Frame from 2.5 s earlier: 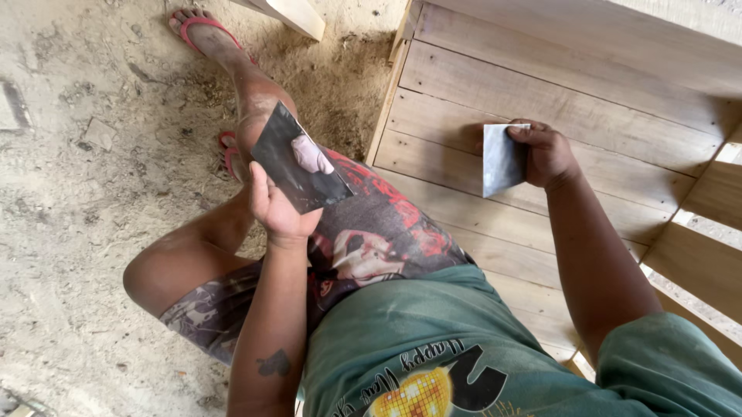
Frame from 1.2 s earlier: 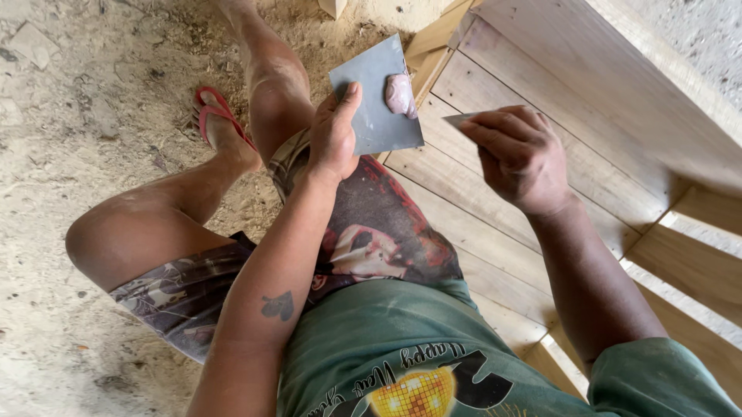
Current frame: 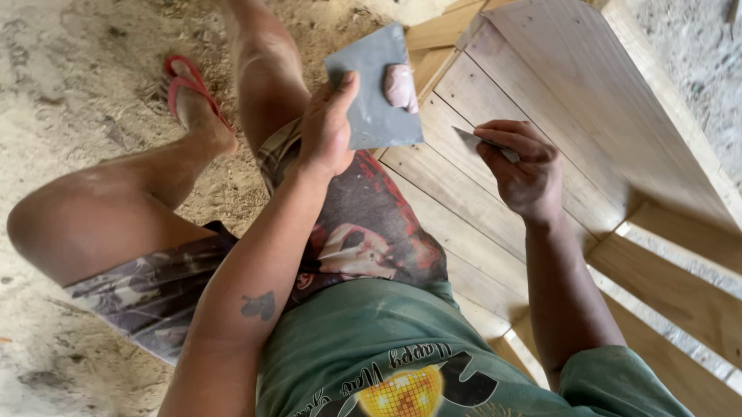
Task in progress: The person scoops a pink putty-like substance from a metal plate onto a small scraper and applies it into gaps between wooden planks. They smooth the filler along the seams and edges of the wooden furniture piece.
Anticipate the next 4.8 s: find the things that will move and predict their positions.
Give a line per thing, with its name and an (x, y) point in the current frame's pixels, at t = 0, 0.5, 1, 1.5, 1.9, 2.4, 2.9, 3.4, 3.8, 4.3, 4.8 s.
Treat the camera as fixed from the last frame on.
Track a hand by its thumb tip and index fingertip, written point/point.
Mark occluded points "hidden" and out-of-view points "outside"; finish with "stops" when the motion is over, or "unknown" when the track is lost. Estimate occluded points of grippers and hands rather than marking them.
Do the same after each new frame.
large metal plate with pink putty: (376, 90) (385, 95) (372, 83) (371, 87) (369, 90) (374, 87) (375, 88) (361, 86) (357, 88) stops
small metal scraper: (478, 142) (447, 110) (454, 97) (443, 102) (437, 101) (439, 104) (435, 106) (412, 138) (410, 131) (410, 134) (418, 139)
left hand: (349, 74)/(366, 68) (362, 80)/(379, 88) (351, 69)/(370, 79) (348, 65)/(367, 83) (342, 68)/(365, 73) (345, 67)/(367, 75) (343, 71)/(366, 64) (324, 68)/(348, 59) (321, 73)/(342, 63) (323, 68)/(343, 54) (319, 78)/(335, 53)
right hand: (479, 146)/(476, 140) (436, 138)/(421, 136) (444, 119)/(431, 121) (435, 134)/(427, 134) (425, 133)/(417, 133) (428, 132)/(417, 130) (445, 107)/(432, 97) (421, 148)/(410, 126) (417, 140)/(411, 121) (414, 140)/(412, 118) (419, 143)/(408, 123)

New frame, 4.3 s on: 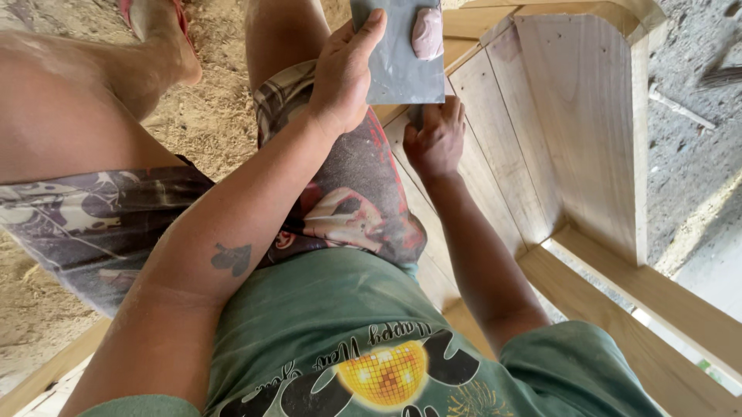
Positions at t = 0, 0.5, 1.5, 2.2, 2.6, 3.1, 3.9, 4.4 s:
large metal plate with pink putty: (401, 49) (404, 49) (443, 44) (391, 46) (389, 47) (393, 45) (387, 47) (387, 43)
small metal scraper: (417, 115) (432, 121) (479, 141) (436, 128) (456, 79) (444, 71) (431, 97) (443, 89)
left hand: (372, 14)/(393, 8) (377, 22)/(392, 2) (422, 33)/(428, 15) (369, 20)/(376, 1) (368, 22)/(372, 7) (371, 17)/(379, 29) (364, 18)/(376, 17) (361, 18)/(376, 9)
right hand: (420, 123)/(423, 100) (431, 126)/(426, 103) (499, 149)/(481, 132) (439, 137)/(433, 119) (449, 104)/(439, 104) (443, 99)/(432, 96) (436, 96)/(423, 99) (480, 88)/(436, 96)

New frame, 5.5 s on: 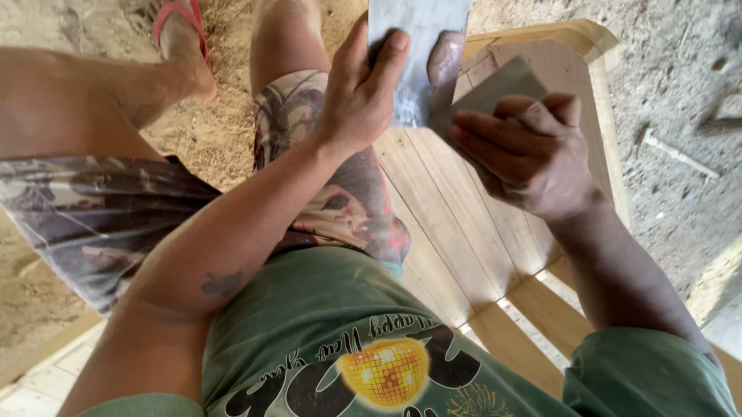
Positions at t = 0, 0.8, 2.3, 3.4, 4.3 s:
large metal plate with pink putty: (417, 60) (351, 62) (336, 51) (397, 71) (386, 50)
small metal scraper: (493, 102) (435, 107) (418, 116) (488, 119) (481, 119)
left hand: (399, 39)/(408, 38) (324, 38)/(335, 67) (307, 31)/(314, 13) (370, 60)/(382, 55) (367, 32)/(370, 18)
right hand: (472, 144)/(460, 136) (438, 136)/(420, 129) (433, 124)/(430, 100) (492, 141)/(499, 113) (494, 130)/(483, 114)

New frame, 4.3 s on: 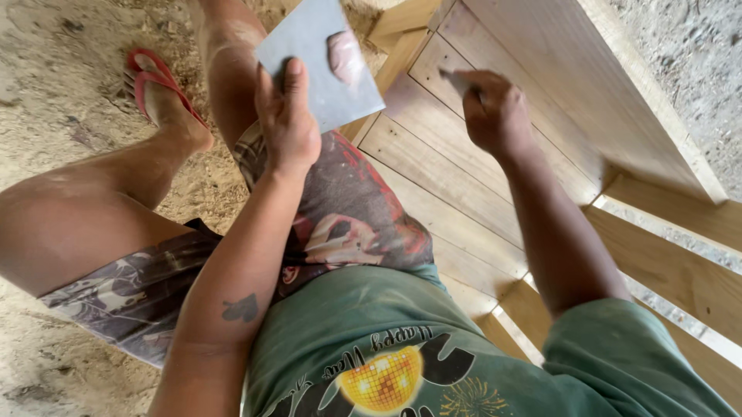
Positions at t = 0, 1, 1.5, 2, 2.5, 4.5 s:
large metal plate with pink putty: (320, 67) (310, 67) (310, 71) (311, 74) (313, 69) (282, 108)
small metal scraper: (457, 81) (438, 71) (427, 102) (429, 102) (440, 100) hidden
left hand: (290, 63)/(292, 40) (280, 60)/(289, 43) (282, 62)/(286, 39) (282, 66)/(285, 42) (283, 62)/(289, 39) (244, 125)/(251, 118)
right hand: (475, 88)/(457, 74) (446, 84)/(440, 71) (432, 123)/(423, 92) (426, 126)/(423, 93) (432, 126)/(425, 94) (381, 59)/(377, 50)

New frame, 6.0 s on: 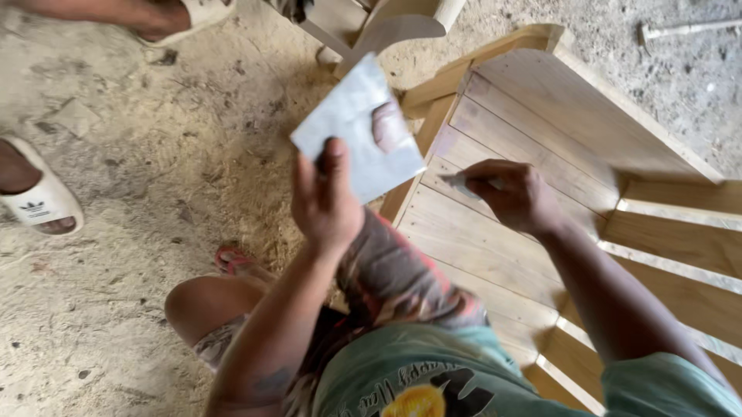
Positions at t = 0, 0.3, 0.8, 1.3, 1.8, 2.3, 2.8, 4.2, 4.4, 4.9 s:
large metal plate with pink putty: (358, 132) (355, 177) (363, 202) (368, 201) (361, 200) (360, 206) (360, 203) (386, 204) (363, 197) (362, 199)
small metal scraper: (459, 183) (457, 168) (444, 184) (443, 186) (446, 201) (443, 202) (443, 175) (451, 221) (429, 199) (412, 220)
left hand: (328, 148)/(321, 118) (329, 181)/(327, 163) (337, 202)/(341, 184) (345, 204)/(351, 183) (337, 202)/(339, 182) (337, 207)/(340, 187) (338, 205)/(336, 185) (366, 208)/(360, 181) (344, 198)/(340, 176) (335, 190)/(339, 178)
right hand: (469, 182)/(461, 172) (461, 172)/(454, 174) (441, 188)/(438, 179) (445, 186)/(440, 183) (442, 213)/(435, 197) (440, 212)/(434, 194) (447, 191)/(443, 192) (464, 228)/(450, 217) (442, 212)/(431, 200) (418, 237)/(411, 216)

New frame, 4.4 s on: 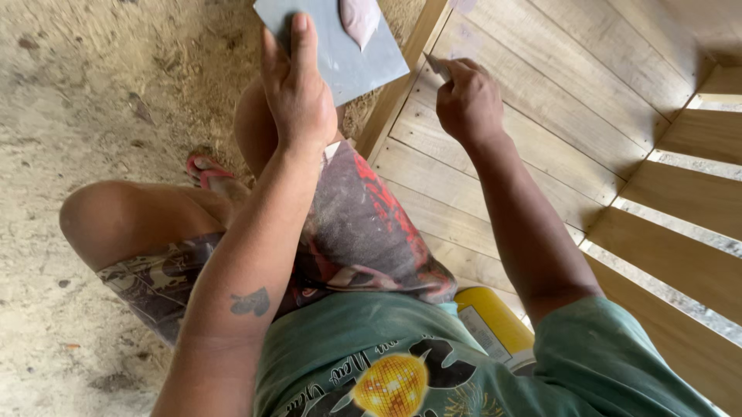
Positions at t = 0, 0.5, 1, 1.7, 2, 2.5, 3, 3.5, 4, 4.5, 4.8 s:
large metal plate with pink putty: (334, 37) (331, 39) (327, 49) (398, 95) (383, 78) (355, 68) (358, 75) (357, 75) (350, 79) (355, 90) (363, 101)
small metal scraper: (438, 66) (412, 100) (413, 102) (525, 127) (483, 107) (441, 67) (438, 62) (452, 76) (395, 117) (466, 92) (465, 142)
left hand: (299, 29)/(297, 1) (283, 14)/(294, 0) (277, 29)/(289, 8) (375, 91)/(376, 72) (363, 69)/(368, 40) (310, 51)/(323, 58) (310, 55)/(320, 91) (315, 53)/(327, 73) (305, 56)/(324, 55) (320, 87)/(310, 55) (331, 117)/(339, 95)
right hand: (455, 85)/(440, 68) (420, 125)/(411, 95) (427, 118)/(412, 99) (515, 137)/(499, 128) (469, 126)/(466, 122) (436, 93)/(424, 93) (433, 93)/(424, 91) (447, 102)/(439, 102) (412, 127)/(396, 104) (480, 107)/(475, 79) (464, 154)/(445, 131)

